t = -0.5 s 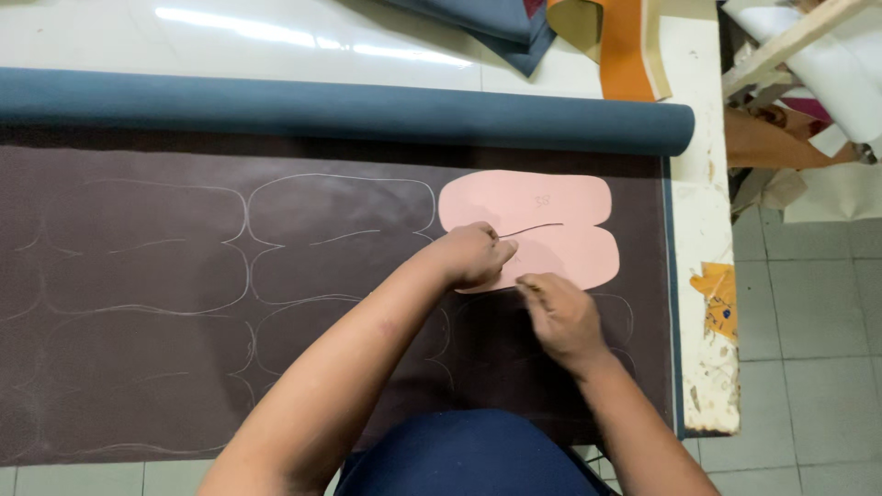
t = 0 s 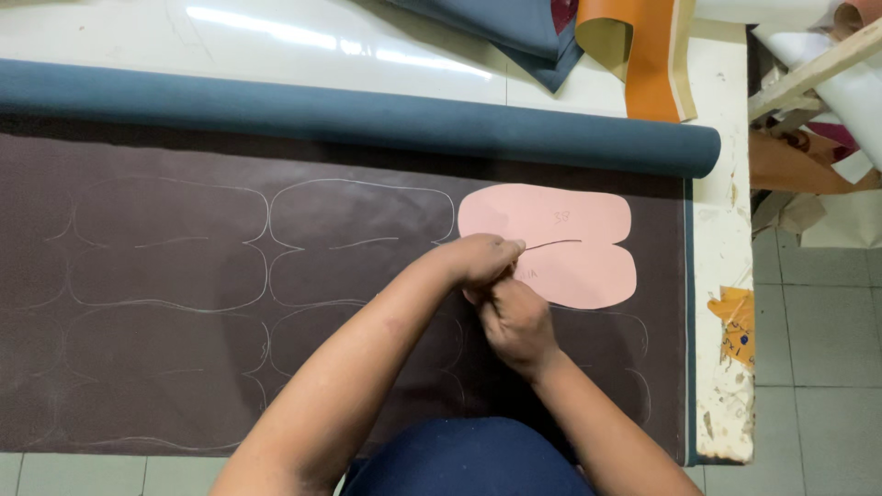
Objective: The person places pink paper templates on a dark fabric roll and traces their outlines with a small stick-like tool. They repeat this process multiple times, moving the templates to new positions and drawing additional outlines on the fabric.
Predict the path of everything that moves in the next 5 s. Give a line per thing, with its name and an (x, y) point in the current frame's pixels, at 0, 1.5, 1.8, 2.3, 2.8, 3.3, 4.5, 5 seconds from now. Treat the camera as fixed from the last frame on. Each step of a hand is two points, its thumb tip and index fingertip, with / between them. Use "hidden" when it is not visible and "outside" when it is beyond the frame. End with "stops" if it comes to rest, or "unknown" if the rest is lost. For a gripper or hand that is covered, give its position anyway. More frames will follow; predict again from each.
pink paper double insole template: (549, 244) (543, 253) (484, 286) (426, 290) (428, 291) (430, 289) (252, 281) (255, 282)
thin gold marking pen: (489, 291) (651, 254) (676, 287) (667, 290) (674, 282) (662, 232) (478, 274) (492, 259)
left hand: (519, 245)/(508, 274) (475, 272)/(460, 255) (410, 311)/(413, 288) (360, 311)/(353, 303) (361, 312)/(354, 304) (363, 311)/(357, 306) (204, 345)/(196, 346) (205, 345)/(202, 350)
right hand: (478, 294)/(479, 294) (662, 244)/(648, 248) (652, 276)/(654, 270) (641, 282)/(645, 281) (645, 275)/(650, 274) (639, 223)/(642, 222) (461, 276)/(462, 271) (468, 257)/(469, 256)

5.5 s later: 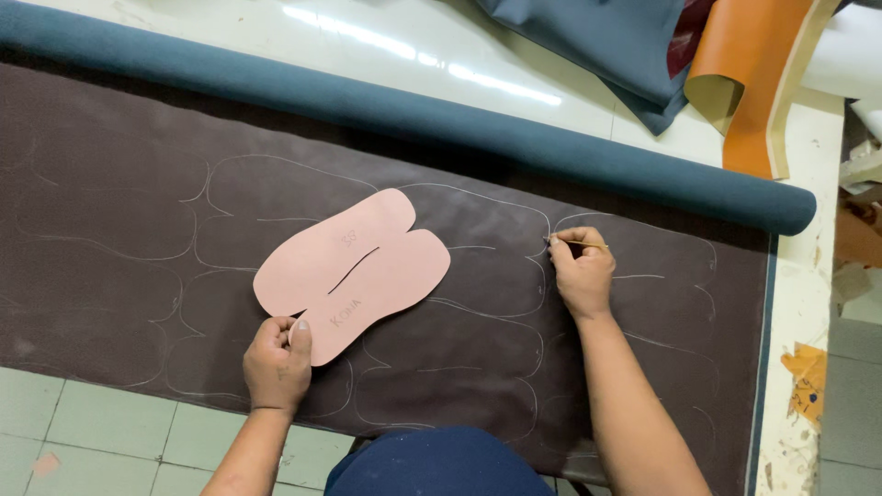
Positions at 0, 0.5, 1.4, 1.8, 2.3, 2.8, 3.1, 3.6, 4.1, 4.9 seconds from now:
pink paper double insole template: (353, 271) (311, 262) (169, 229) (173, 228) (177, 230) (178, 229) (155, 224) outside outside outside
thin gold marking pen: (577, 244) (564, 247) (390, 266) (401, 242) (401, 209) (416, 205) (375, 211) (215, 240) (214, 236) (213, 188)
left hand: (305, 323)/(296, 327) (264, 321)/(264, 324) (142, 292)/(129, 297) (147, 293)/(128, 297) (149, 292)/(132, 298) (150, 291)/(133, 295) (128, 290)/(128, 293) outside outside outside
right hand: (553, 237)/(557, 238) (541, 242)/(545, 243) (376, 271)/(372, 263) (382, 246)/(385, 240) (384, 212)/(386, 206) (394, 208)/(397, 207) (354, 210)/(358, 207) (196, 239)/(203, 237) (201, 235)/(209, 232) (196, 183)/(206, 183)

